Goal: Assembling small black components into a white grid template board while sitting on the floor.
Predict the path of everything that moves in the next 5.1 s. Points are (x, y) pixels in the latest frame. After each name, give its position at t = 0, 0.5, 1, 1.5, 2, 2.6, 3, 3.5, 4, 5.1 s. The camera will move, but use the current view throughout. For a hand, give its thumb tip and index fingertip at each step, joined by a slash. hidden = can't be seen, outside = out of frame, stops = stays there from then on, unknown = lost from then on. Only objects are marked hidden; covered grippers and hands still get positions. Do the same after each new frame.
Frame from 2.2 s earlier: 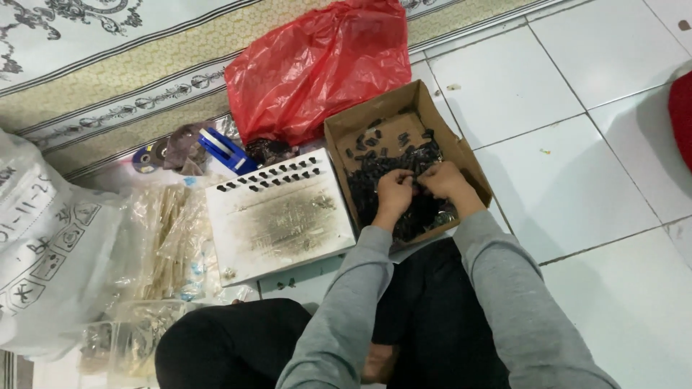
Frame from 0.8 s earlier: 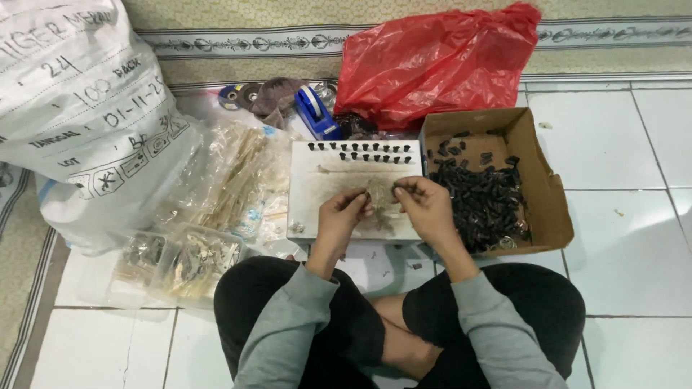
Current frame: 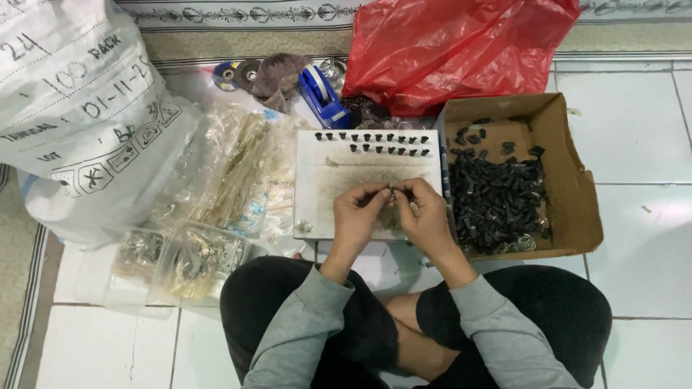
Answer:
small black plastic component: (391, 190) (394, 186) (394, 190) (378, 185) (336, 151) (337, 154) stops
left hand: (386, 190)/(387, 184) (387, 188)/(388, 181) (391, 191)/(391, 183) (369, 188)/(367, 173) (338, 184)/(324, 159) (337, 182)/(326, 158) (364, 179)/(358, 168) (465, 204)/(469, 195) (462, 192)/(465, 188) (486, 202)/(483, 205)
right hand: (398, 190)/(395, 188) (403, 190)/(400, 183) (401, 197)/(397, 189) (389, 187)/(390, 181) (340, 155)/(338, 149) (343, 157)/(339, 147) (409, 161)/(409, 151) (489, 214)/(485, 203) (477, 203)/(474, 187) (497, 198)/(491, 192)

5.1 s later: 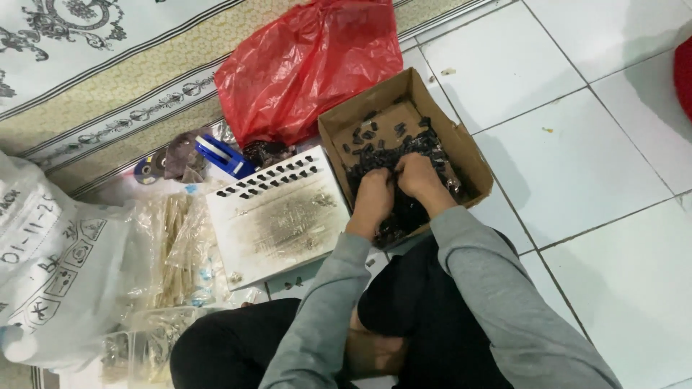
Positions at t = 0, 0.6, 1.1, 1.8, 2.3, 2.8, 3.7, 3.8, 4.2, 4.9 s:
small black plastic component: hidden (295, 211) (293, 206) (294, 210) (290, 208) (292, 205) (242, 197) (244, 198) (237, 200) (234, 200)
left hand: (387, 181)/(388, 184) (273, 222)/(280, 215) (278, 211)/(283, 204) (284, 213)/(286, 207) (275, 209)/(279, 202) (276, 209)/(279, 201) (235, 227)/(221, 212) (234, 228)/(221, 213) (239, 220)/(224, 211) (388, 197)/(391, 190)
right hand: (401, 172)/(397, 169) (295, 213)/(294, 204) (293, 203)/(292, 201) (292, 210)/(286, 207) (286, 210)/(283, 206) (286, 215)/(286, 206) (240, 199)/(237, 198) (243, 200)/(239, 198) (236, 201)/(229, 193) (416, 181)/(414, 172)

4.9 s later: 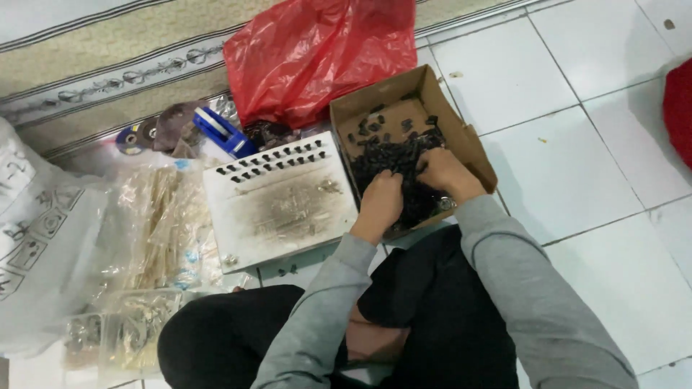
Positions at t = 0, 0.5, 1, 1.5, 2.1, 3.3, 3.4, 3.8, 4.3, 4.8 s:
left hand: (396, 188)/(398, 182) (408, 180)/(411, 181) (410, 180)/(413, 181) (420, 170)/(418, 171) (410, 181)/(416, 177) (268, 185)/(273, 178) stops
right hand: (419, 176)/(417, 167) (428, 172)/(421, 170) (431, 171)/(424, 166) (427, 172)/(424, 170) (426, 175)/(425, 178) (291, 180)/(288, 173) (288, 179)/(285, 173) (285, 181)/(279, 175) (284, 181)/(282, 177) (289, 185)/(285, 190)

